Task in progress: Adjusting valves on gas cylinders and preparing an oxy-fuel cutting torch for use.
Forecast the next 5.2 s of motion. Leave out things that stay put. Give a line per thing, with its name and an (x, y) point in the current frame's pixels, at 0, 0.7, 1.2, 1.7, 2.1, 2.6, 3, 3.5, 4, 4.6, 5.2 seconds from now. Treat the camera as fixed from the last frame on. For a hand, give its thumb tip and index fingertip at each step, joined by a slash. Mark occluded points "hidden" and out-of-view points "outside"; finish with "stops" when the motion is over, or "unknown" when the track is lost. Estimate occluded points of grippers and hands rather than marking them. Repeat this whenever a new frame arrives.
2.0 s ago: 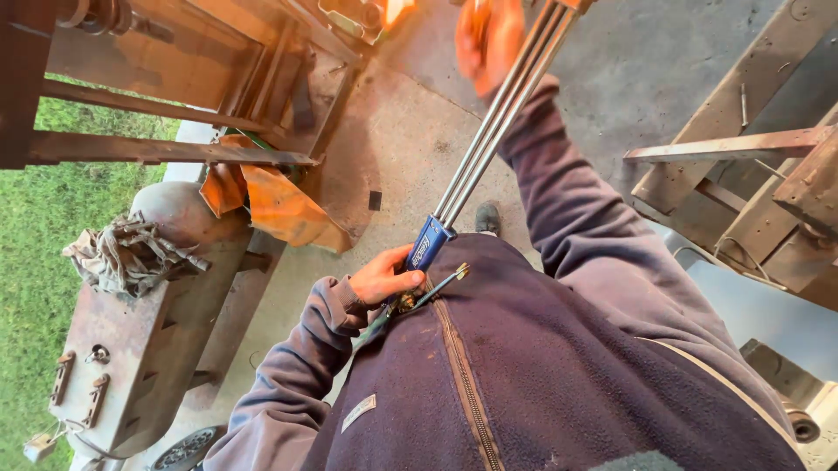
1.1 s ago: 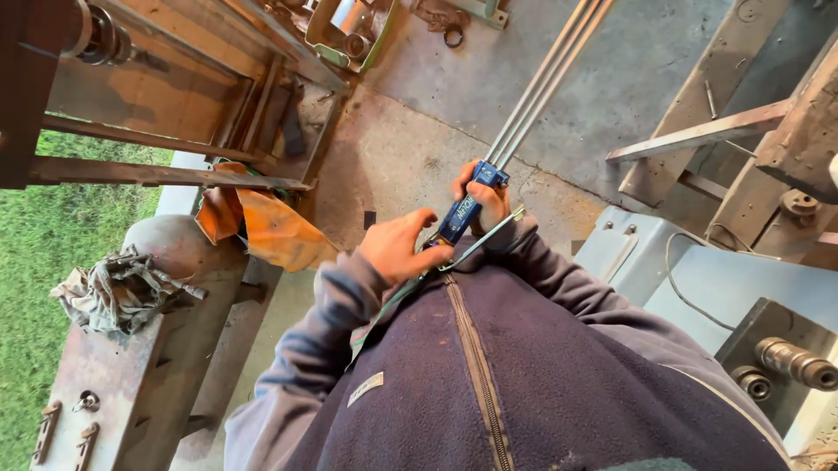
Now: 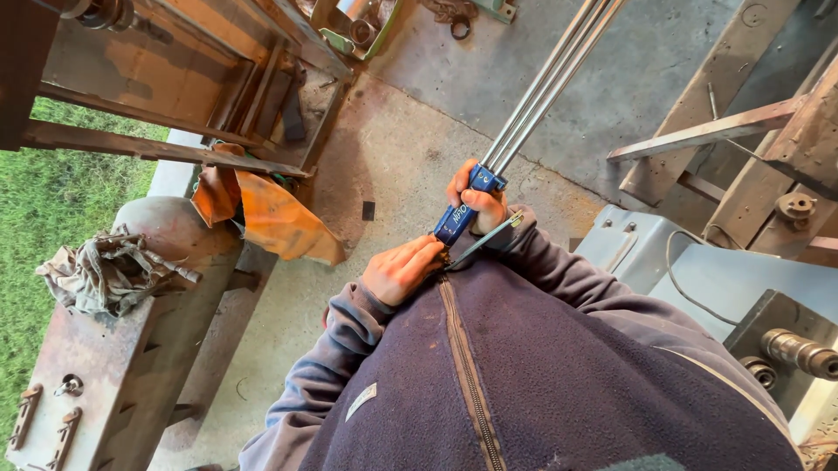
left hand: (441, 260)/(442, 244) (420, 267)/(417, 243) (420, 266)/(416, 242) (428, 258)/(427, 233) (428, 258)/(428, 237) (432, 260)/(425, 239) stops

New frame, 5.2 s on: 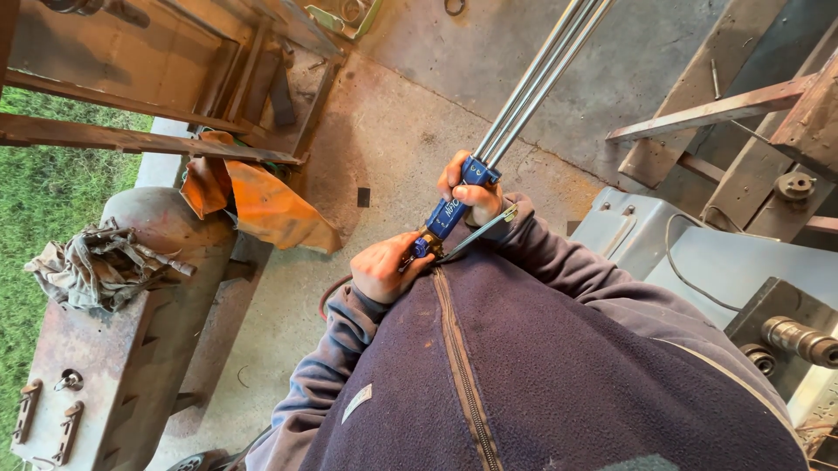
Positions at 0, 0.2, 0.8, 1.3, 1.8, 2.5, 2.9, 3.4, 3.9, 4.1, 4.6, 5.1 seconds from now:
left hand: (428, 255)/(417, 235) (428, 255)/(416, 235) (428, 255)/(415, 236) (428, 255)/(414, 237) (427, 254)/(411, 237) (428, 254)/(409, 237) (419, 262)/(406, 240) (410, 262)/(403, 245) stops

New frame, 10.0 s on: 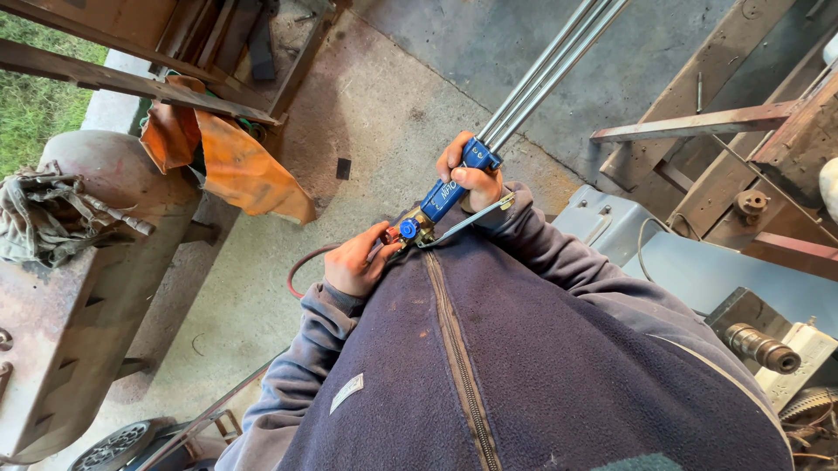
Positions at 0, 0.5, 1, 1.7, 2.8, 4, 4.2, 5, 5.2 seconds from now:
left hand: (396, 244)/(388, 225) (396, 241)/(388, 224) (395, 241)/(388, 222) (416, 233)/(411, 210) (417, 232)/(405, 214) (389, 242)/(387, 222) stops

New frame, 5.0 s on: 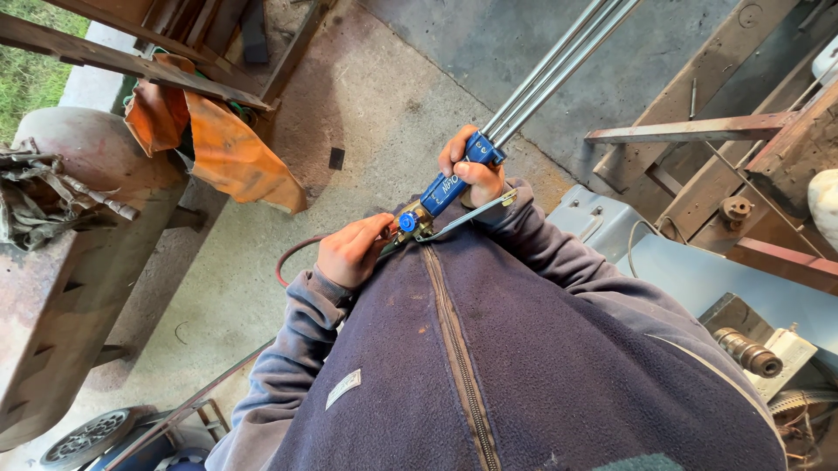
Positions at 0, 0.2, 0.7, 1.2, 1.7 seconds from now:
blue-handled oxy-fuel cutting torch: (482, 150) (482, 150) (483, 151) (437, 111) (258, 15)
left hand: (387, 237)/(392, 219) (388, 238)/(391, 219) (387, 241)/(388, 216) (399, 239)/(381, 211) (306, 204)/(287, 174)
right hand: (457, 170)/(458, 158) (457, 170)/(458, 158) (457, 170)/(458, 159) (413, 138)/(412, 124) (215, 57)/(216, 44)

